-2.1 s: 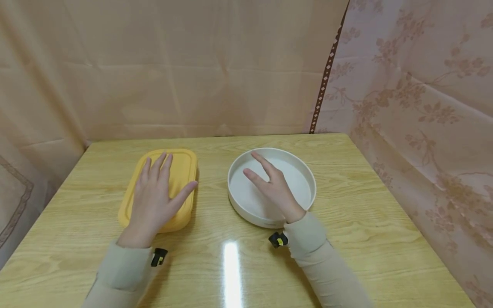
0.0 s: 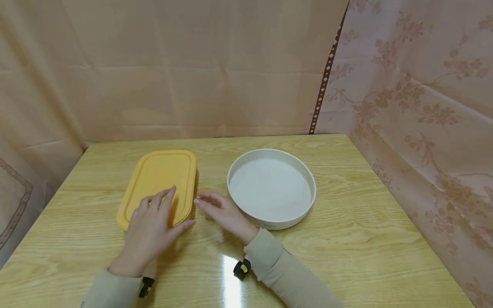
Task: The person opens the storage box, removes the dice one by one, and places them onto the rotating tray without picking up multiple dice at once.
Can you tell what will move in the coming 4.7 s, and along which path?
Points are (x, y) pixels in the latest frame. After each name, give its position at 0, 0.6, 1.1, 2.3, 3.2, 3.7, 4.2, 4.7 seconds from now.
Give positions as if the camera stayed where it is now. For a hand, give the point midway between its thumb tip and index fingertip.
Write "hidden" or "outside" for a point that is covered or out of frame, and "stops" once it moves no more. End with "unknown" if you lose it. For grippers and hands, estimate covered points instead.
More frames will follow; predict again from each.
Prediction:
yellow plastic box lid: (159, 188) (159, 188) (159, 188) (159, 188) (158, 186) (155, 182) (149, 174) (136, 171)
left hand: (185, 204) (186, 208) (185, 217) (182, 220) (181, 216) (175, 208) (155, 197) (128, 193)
right hand: (198, 197) (198, 200) (196, 203) (191, 209) (188, 215) stops

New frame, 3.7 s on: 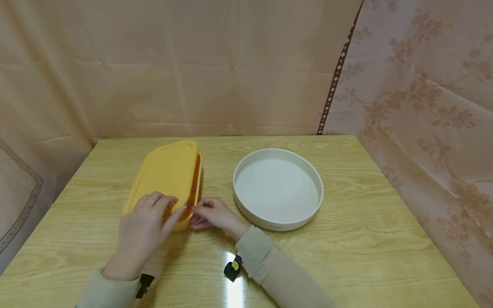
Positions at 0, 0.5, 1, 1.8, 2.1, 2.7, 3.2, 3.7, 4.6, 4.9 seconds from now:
yellow plastic box lid: (163, 178) (157, 170) (144, 167) (116, 174) (112, 180) (106, 185) (105, 188) (106, 190) (108, 196) (108, 198)
left hand: (181, 205) (162, 193) (135, 188) (81, 187) (75, 193) (64, 204) (64, 209) (65, 214) unknown

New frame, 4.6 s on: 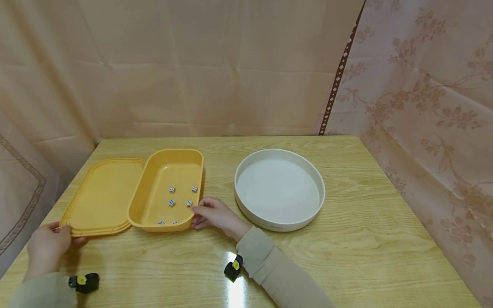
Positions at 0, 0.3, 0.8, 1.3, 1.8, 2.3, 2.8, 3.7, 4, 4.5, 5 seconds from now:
right hand: (194, 212) (194, 211) (194, 211) (197, 207) (205, 202) (212, 192) (233, 172) (290, 156) (307, 154) (326, 153) (329, 157)

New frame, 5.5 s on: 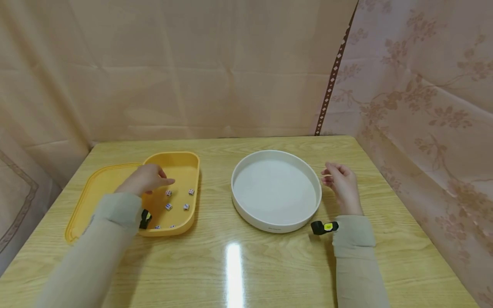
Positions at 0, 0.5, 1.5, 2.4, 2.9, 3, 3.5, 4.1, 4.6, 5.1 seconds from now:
small white die: (168, 193) (168, 193) (169, 193) (170, 193) (172, 188) (173, 187) (178, 175) (196, 164) (210, 161) (223, 158)
left hand: (170, 182) (171, 187) (173, 196) (173, 197) (175, 192) (176, 190) (182, 179) (200, 167) (214, 164) (227, 162)
right hand: (326, 164) (321, 169) (311, 176) stops

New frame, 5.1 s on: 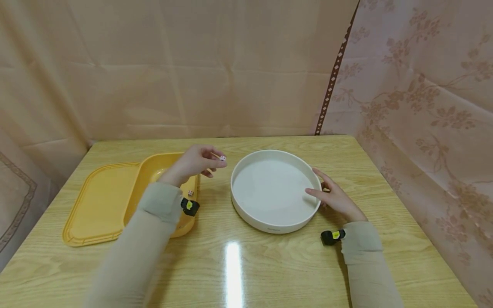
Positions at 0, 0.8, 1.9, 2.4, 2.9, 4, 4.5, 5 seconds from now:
small white die: (223, 158) (252, 169) (274, 196) stops
left hand: (227, 161) (257, 174) (277, 199) (277, 200) (279, 192) (231, 157) (205, 157) (191, 164)

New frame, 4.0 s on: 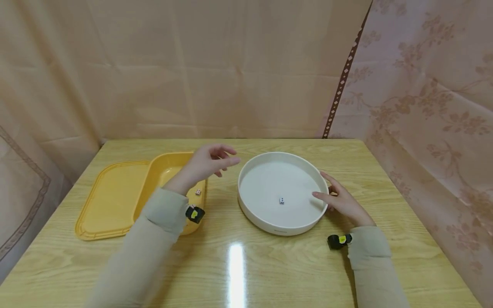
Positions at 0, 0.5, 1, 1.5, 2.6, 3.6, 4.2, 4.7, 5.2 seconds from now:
small white die: (198, 192) (198, 192) (198, 192) (198, 192) hidden (198, 190) (197, 187) (194, 178) (197, 164)
left hand: (239, 158) (213, 157) (199, 164) (194, 170) (200, 188) (202, 194) (200, 191) (198, 181) (201, 167)

